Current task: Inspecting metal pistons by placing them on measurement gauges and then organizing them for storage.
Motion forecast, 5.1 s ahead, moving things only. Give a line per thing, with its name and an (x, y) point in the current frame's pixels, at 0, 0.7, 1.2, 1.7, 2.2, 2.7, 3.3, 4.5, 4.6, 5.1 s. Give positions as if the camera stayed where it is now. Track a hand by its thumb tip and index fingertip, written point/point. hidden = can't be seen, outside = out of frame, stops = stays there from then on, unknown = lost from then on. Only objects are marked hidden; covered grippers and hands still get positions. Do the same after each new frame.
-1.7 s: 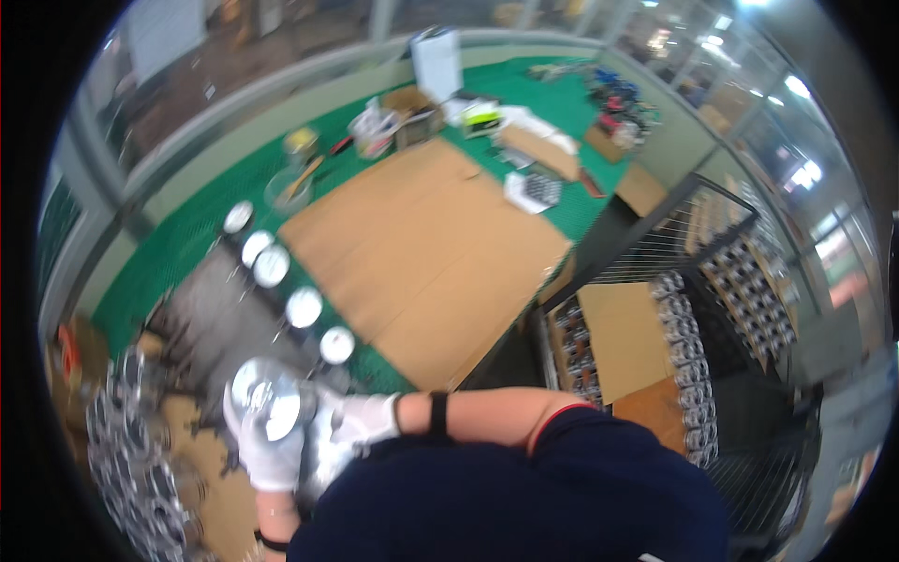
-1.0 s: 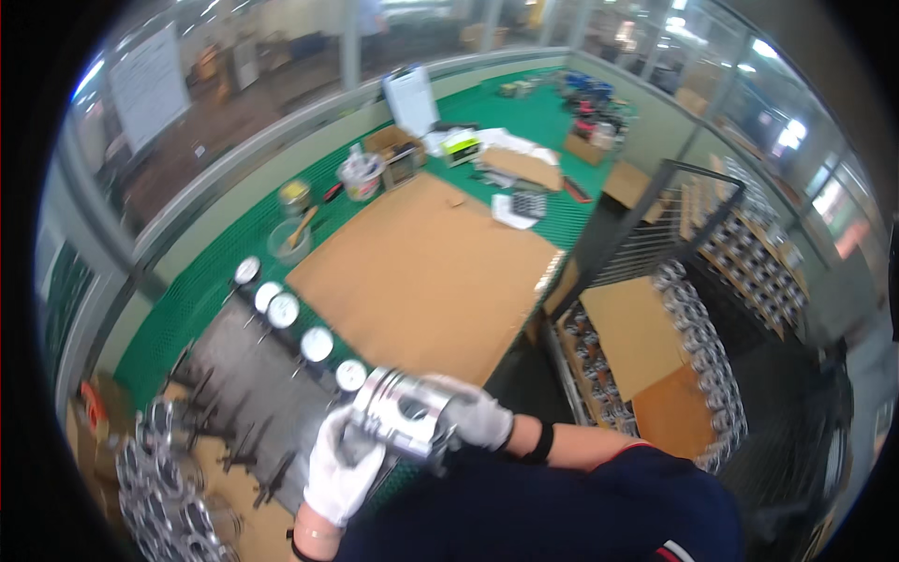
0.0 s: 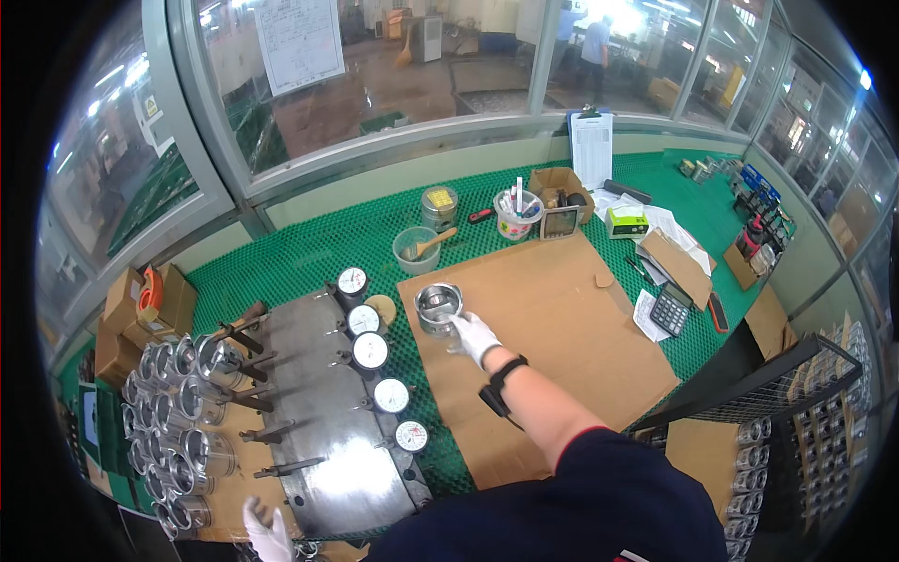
shiny metal piston: (209, 452) (207, 452) (226, 488) (228, 484) (239, 528) (307, 521) (313, 504) (306, 516) (310, 510) (328, 501)
left hand: (272, 511)/(255, 499) (226, 465)/(211, 459) (257, 477)/(244, 476) (252, 464)/(244, 470) (238, 502)/(242, 495) (306, 490)/(323, 472) (359, 509)/(320, 467) (328, 517)/(309, 485) (333, 511)/(313, 483) (366, 504)/(338, 488)
right hand: (452, 318)/(453, 318) (523, 410)/(522, 406) (502, 414)/(499, 409) (485, 397)/(484, 388) (381, 478)/(372, 450) (357, 530)/(343, 447) (343, 503)/(332, 467) (344, 507)/(316, 456) (345, 508)/(317, 455) (385, 508)/(388, 456)

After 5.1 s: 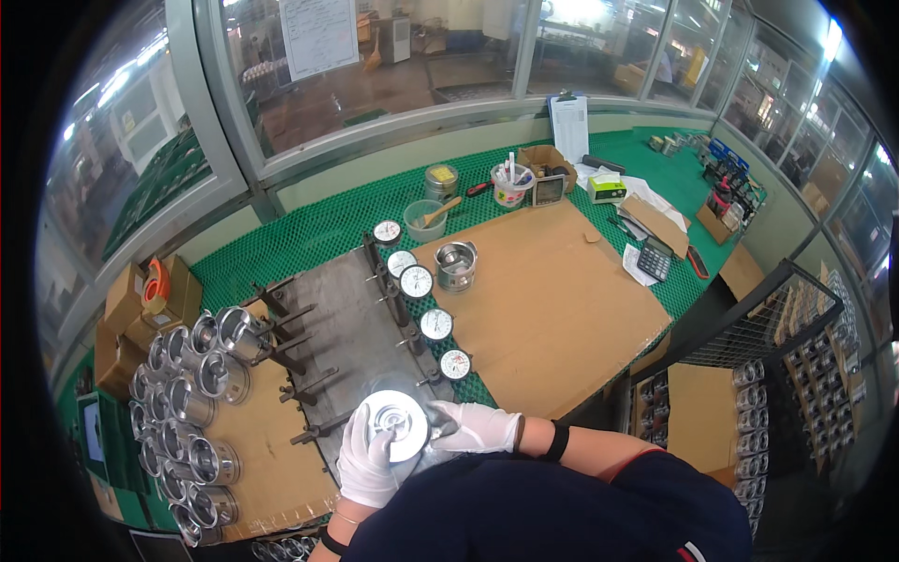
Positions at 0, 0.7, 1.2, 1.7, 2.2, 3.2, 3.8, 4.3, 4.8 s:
shiny metal piston: (392, 427) (390, 403) (392, 402) (396, 402) (403, 403) stops
left hand: (412, 451)/(388, 430) (400, 430)/(382, 403) (400, 429)/(380, 402) (403, 432)/(382, 402) stops

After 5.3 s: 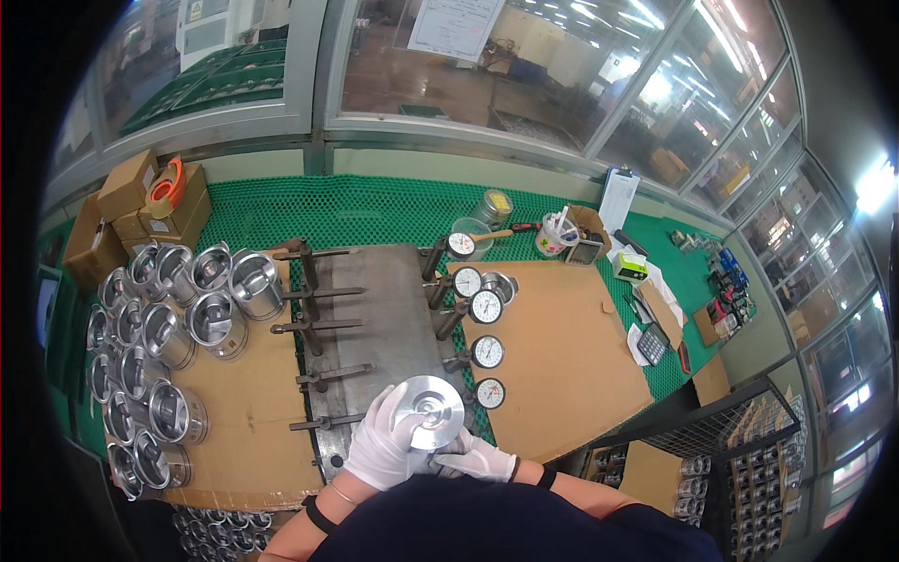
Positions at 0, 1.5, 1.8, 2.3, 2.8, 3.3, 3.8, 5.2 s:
shiny metal piston: (427, 414) (403, 408) (406, 408) (400, 418) (401, 420) (405, 415) (411, 414) (416, 410)
left hand: (424, 445)/(425, 415) (401, 436)/(404, 413) (402, 432)/(405, 414) (399, 444)/(402, 427) (401, 444)/(403, 427) (404, 440)/(407, 423) (410, 440)/(407, 420) (420, 442)/(415, 416)
right hand: (435, 463)/(435, 417) (414, 448)/(422, 397) (417, 452)/(420, 401) (412, 466)/(424, 412) (412, 464)/(427, 412) (417, 462)/(430, 408) (423, 462)/(434, 407) (431, 466)/(442, 406)

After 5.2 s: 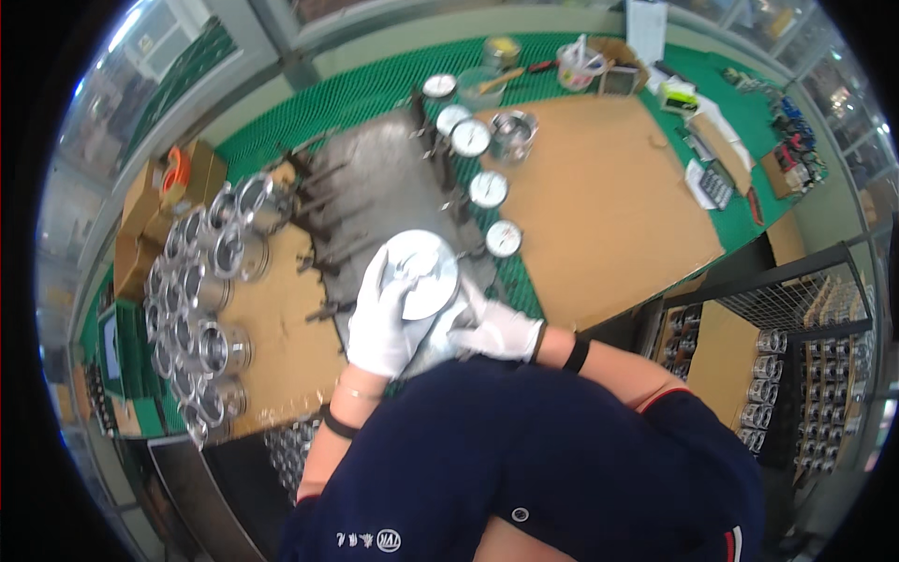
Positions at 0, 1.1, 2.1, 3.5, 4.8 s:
shiny metal piston: (419, 275) (418, 264) (598, 177) (540, 142) (540, 142)
shiny metal piston: (222, 347) (222, 347) (222, 347) (269, 368) (426, 280)
left hand: (433, 310)/(411, 281) (427, 298)/(410, 264) (434, 324)/(427, 292) (256, 345)/(247, 350) (432, 313)/(406, 287)
right hand: (455, 337)/(463, 267) (453, 329)/(466, 263) (610, 191)/(594, 192) (551, 231)/(535, 222) (459, 333)/(459, 292)

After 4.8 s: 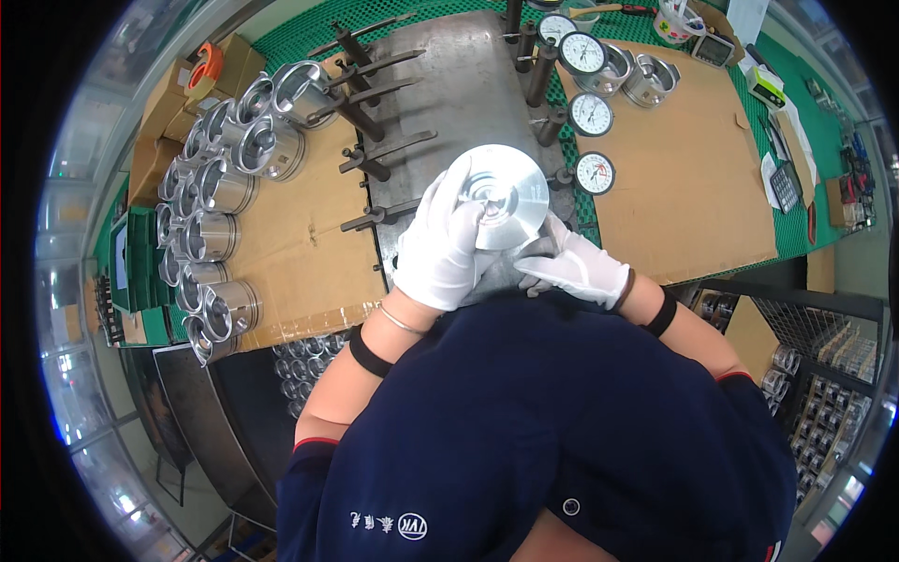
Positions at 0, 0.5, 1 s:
shiny metal piston: (497, 198) (497, 176) (519, 208)
left hand: (498, 239)/(480, 203) (501, 218)/(481, 183) (498, 221)/(482, 174)
right hand: (522, 267)/(525, 219) (518, 256)/(535, 191) (536, 265)/(538, 189)

